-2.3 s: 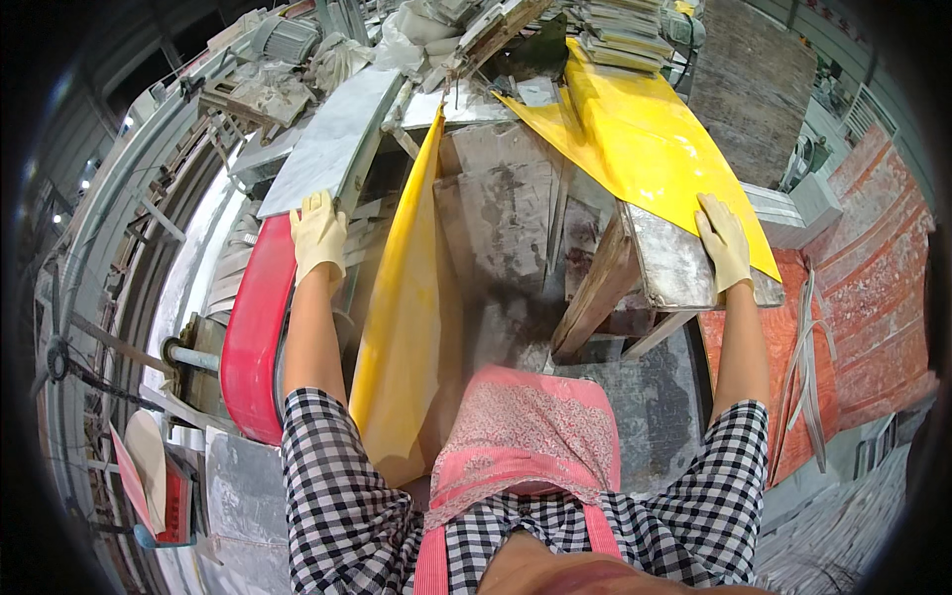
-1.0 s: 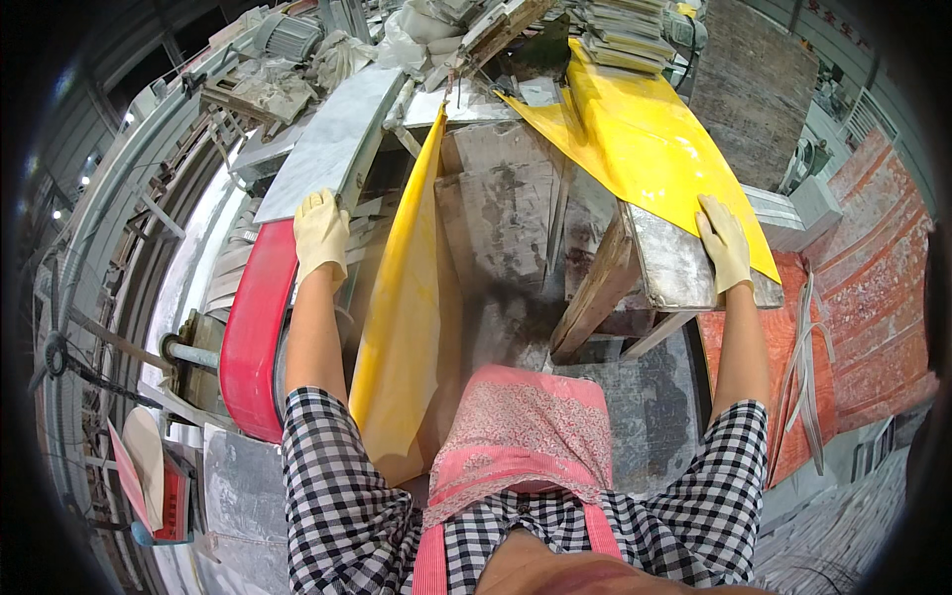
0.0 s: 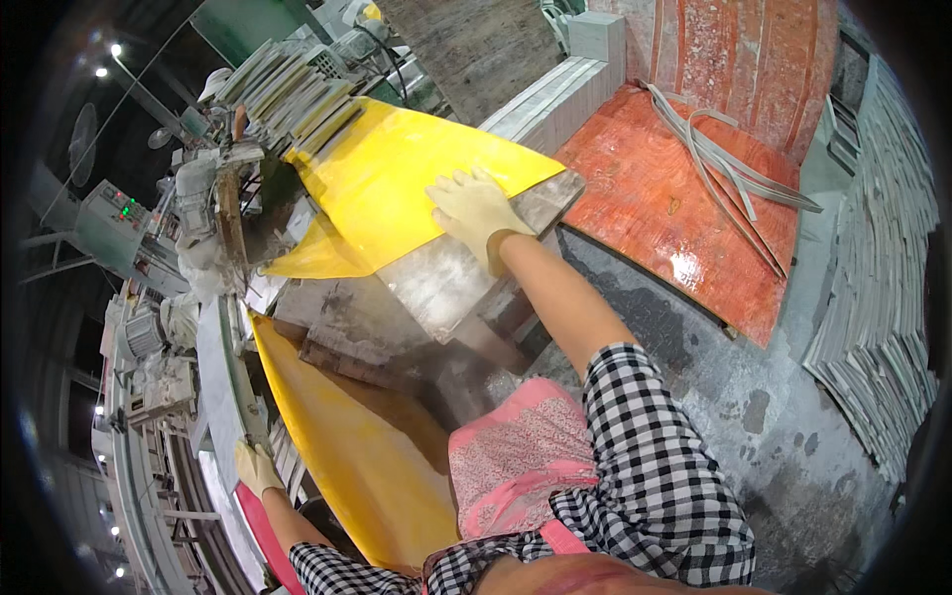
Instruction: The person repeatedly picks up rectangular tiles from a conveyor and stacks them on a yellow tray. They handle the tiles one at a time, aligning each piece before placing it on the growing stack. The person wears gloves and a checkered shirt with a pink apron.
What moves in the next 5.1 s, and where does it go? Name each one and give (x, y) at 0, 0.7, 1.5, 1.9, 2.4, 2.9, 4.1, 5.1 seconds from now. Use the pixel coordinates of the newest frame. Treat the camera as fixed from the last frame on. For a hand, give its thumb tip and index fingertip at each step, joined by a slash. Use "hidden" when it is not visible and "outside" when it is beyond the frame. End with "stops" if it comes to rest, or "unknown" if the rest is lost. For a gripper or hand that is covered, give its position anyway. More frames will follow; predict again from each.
long grey-white marble tile: (219, 390) (221, 394) (223, 403) (224, 407) (222, 404) (223, 406) stops
right hand: (437, 211)/(437, 201) (445, 217)/(436, 204) (456, 205)/(449, 185) stops

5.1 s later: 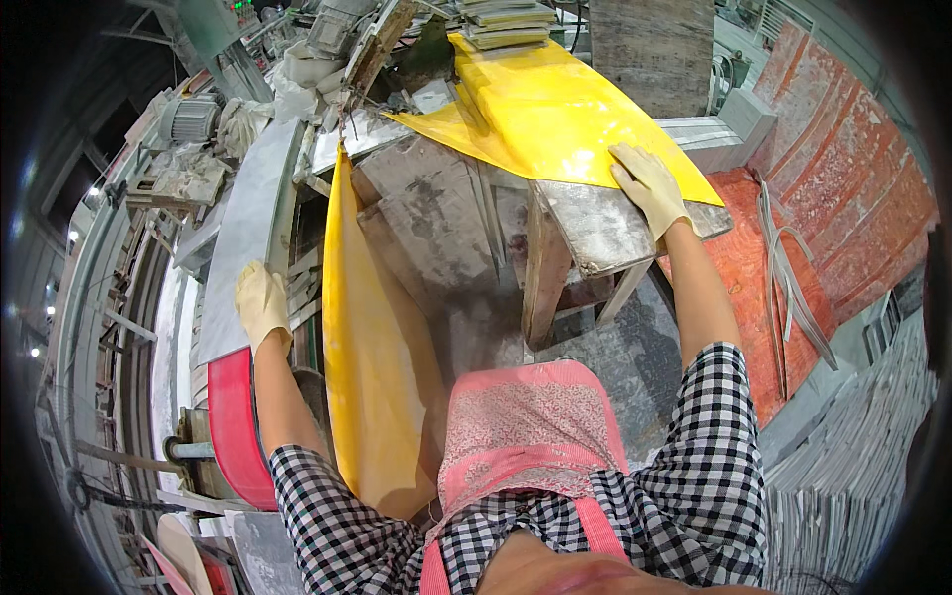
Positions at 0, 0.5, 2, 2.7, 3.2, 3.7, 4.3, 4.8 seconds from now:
long grey-white marble tile: (248, 228) (250, 227) (248, 232) (248, 234) (248, 236) (242, 242) stops

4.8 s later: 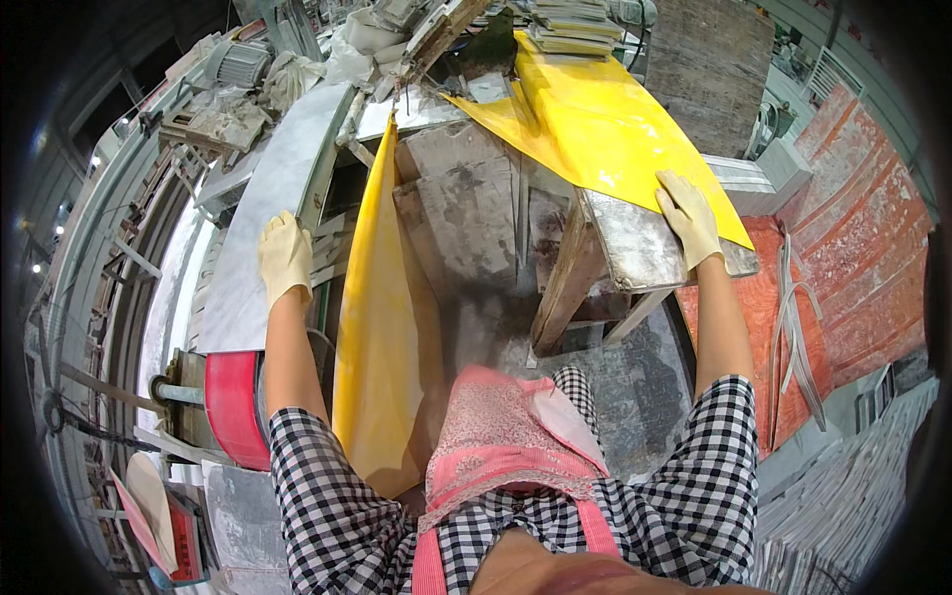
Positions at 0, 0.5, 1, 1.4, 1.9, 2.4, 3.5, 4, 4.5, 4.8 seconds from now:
long grey-white marble tile: (271, 198) (270, 198) (271, 202) (265, 208) (264, 210) (263, 213) (260, 218) (259, 222) stops

